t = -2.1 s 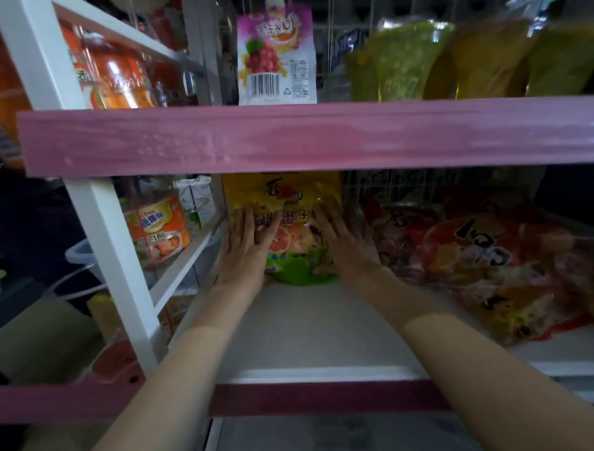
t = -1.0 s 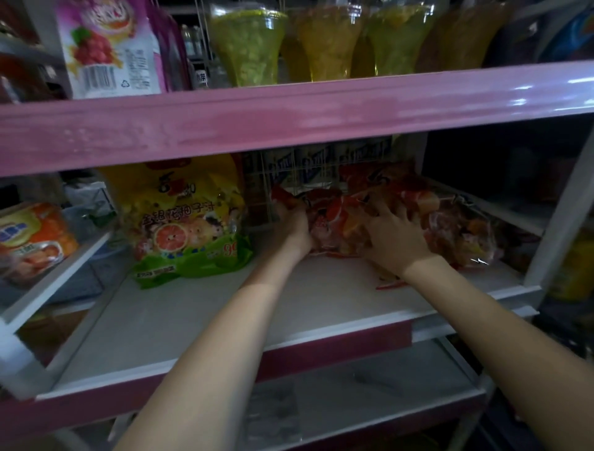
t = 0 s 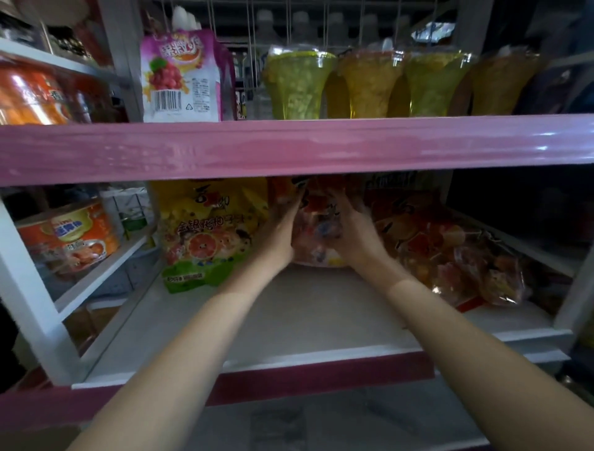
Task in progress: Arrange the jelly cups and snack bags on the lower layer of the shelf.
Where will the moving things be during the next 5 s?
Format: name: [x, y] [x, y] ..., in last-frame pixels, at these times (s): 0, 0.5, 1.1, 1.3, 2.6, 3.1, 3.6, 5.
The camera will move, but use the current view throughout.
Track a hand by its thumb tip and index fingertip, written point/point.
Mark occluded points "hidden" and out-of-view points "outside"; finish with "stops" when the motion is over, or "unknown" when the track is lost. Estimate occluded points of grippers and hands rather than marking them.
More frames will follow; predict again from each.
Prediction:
red and orange jelly bag: [429, 259] [429, 259] [429, 259] [394, 267] [314, 244] [318, 240] [321, 232] [319, 224]
red and orange jelly bag: [404, 205] [404, 205] [404, 205] [404, 205] [404, 205] [404, 205] [404, 205] [407, 222]
red and orange jelly bag: [490, 266] [490, 266] [490, 266] [490, 266] [490, 266] [490, 266] [490, 266] [381, 288]
left hand: [305, 245]/[303, 182] [300, 251]/[302, 221] [319, 265]/[319, 238] [311, 271]/[314, 241] [306, 256]/[298, 212] [316, 280]/[309, 216] [302, 268]/[308, 212] [370, 254]/[368, 223]
right hand: [317, 236]/[331, 181] [338, 237]/[335, 196] [327, 262]/[328, 229] [362, 256]/[377, 230] [336, 271]/[335, 214] [332, 273]/[335, 207] [343, 271]/[340, 219] [393, 230]/[413, 209]

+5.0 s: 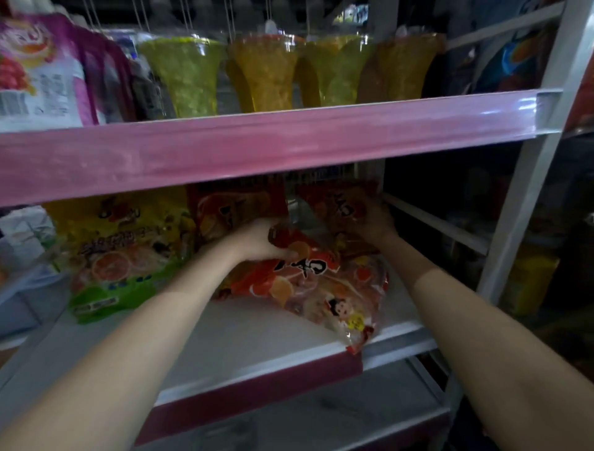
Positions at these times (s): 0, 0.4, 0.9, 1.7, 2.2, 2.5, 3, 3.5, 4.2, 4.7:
red and orange jelly bag: [342, 214] [339, 199] [323, 216] [342, 222] [391, 220] [375, 225] [328, 204] [327, 205] [326, 206] hidden
red and orange jelly bag: [316, 286] [312, 292] [312, 290] [332, 292] [332, 292] [332, 292] [332, 292] [332, 292] [315, 294] [332, 227]
left hand: [300, 254]/[298, 220] [286, 279]/[283, 231] [287, 273]/[279, 220] [316, 224]/[314, 179] [341, 176]/[335, 169] [332, 175]/[329, 169] [316, 229]/[325, 206] [322, 238]/[320, 213] [294, 280]/[287, 258] [318, 232]/[320, 186]
right hand: [327, 224]/[348, 199] [348, 189]/[361, 172] [334, 226]/[342, 206] [350, 214]/[355, 194] [406, 229]/[425, 188] [387, 255]/[397, 200] [337, 230]/[351, 185] [328, 234]/[338, 189] [337, 292]/[319, 247] [333, 250]/[367, 202]

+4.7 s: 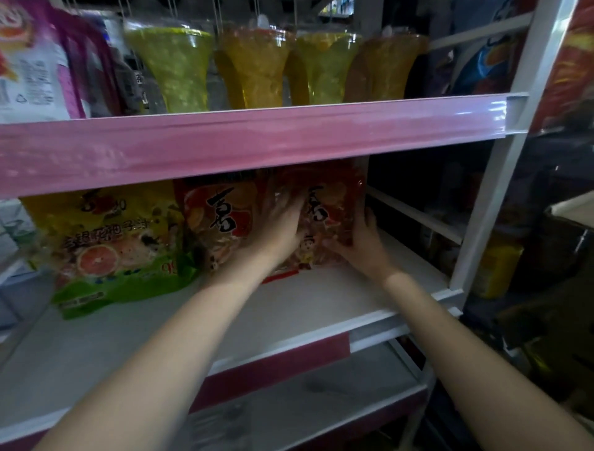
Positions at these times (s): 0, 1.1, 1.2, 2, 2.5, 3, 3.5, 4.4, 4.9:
red and orange jelly bag: [226, 228] [233, 232] [233, 232] [233, 231] [236, 233] [228, 227] [232, 231] [238, 231] [232, 235]
left hand: [307, 224]/[308, 179] [287, 261]/[261, 216] [273, 276]/[248, 232] [252, 264]/[266, 222] [226, 275]/[226, 220] [220, 249]/[229, 201] [284, 258]/[283, 202] [291, 255]/[281, 206] [228, 271]/[224, 229]
right hand: [320, 241]/[353, 194] [328, 250]/[328, 202] [315, 250]/[315, 216] [331, 245]/[312, 205] [245, 265]/[238, 207] [252, 255]/[249, 199] [325, 255]/[326, 195] [312, 237]/[318, 192] [234, 242]/[245, 194]

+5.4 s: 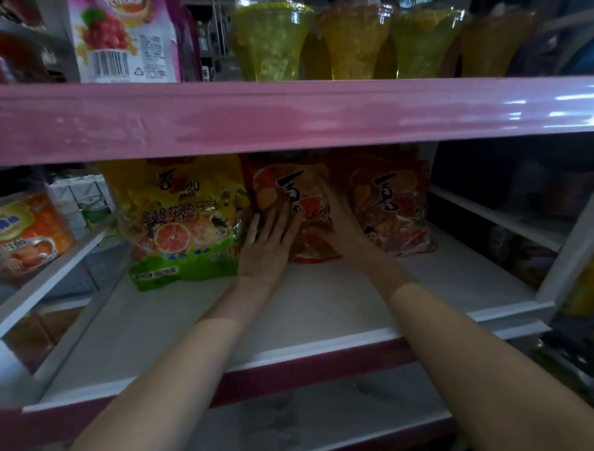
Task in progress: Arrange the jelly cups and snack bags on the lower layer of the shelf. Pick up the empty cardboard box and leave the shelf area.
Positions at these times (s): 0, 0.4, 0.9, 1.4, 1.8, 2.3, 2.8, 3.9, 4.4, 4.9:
red and orange jelly bag: [392, 206] [392, 206] [388, 208] [395, 206] [410, 208] hidden hidden hidden hidden hidden
left hand: [284, 240]/[298, 203] [266, 254]/[297, 229] [321, 247]/[339, 210] [359, 264]/[375, 225] [416, 275]/[420, 246] outside unknown
right hand: [306, 227]/[319, 176] [331, 235]/[310, 192] [367, 233]/[383, 188] [410, 240]/[430, 191] [463, 265]/[459, 221] unknown

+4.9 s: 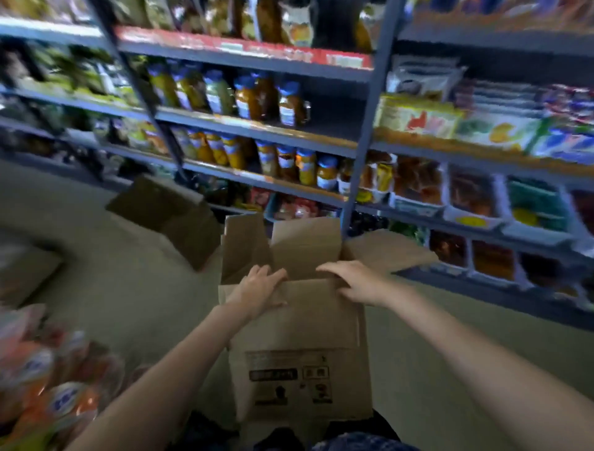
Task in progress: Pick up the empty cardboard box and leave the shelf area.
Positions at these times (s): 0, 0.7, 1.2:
empty cardboard box: [297, 312] [113, 192] outside
left hand: [287, 300]/[284, 273] [83, 161]/[74, 146] outside
right hand: [338, 284]/[314, 264] [116, 134]/[88, 127] outside

